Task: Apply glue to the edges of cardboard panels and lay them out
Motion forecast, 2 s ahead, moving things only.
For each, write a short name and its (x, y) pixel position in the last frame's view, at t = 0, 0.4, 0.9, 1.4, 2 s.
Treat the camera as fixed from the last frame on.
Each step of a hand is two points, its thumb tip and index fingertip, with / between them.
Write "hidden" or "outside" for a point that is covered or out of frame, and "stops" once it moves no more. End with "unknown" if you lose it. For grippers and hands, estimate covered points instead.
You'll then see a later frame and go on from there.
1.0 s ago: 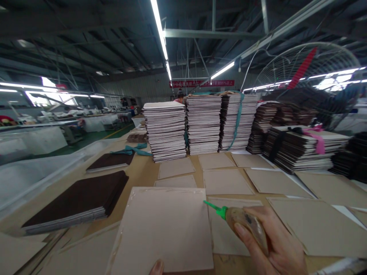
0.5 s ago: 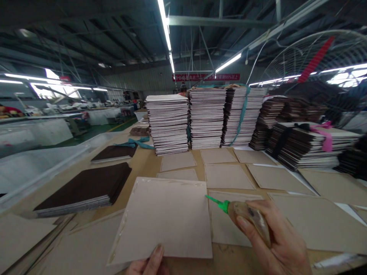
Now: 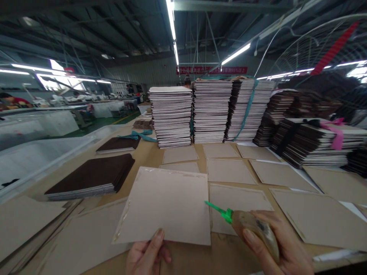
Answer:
glue bottle with green nozzle: (253, 231) (253, 242) (257, 252) (258, 269) (264, 251)
right hand: (252, 233)/(253, 220) (251, 247)/(250, 231) (252, 251)/(250, 234) (251, 268)/(248, 249) (261, 256)/(259, 235)

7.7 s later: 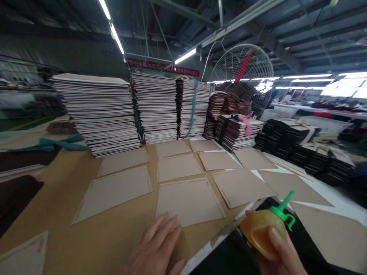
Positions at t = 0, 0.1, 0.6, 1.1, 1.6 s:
left hand: (181, 256)/(184, 222) (189, 256)/(188, 216) (203, 257)/(194, 220) (196, 226)/(193, 213) (189, 225)/(190, 222)

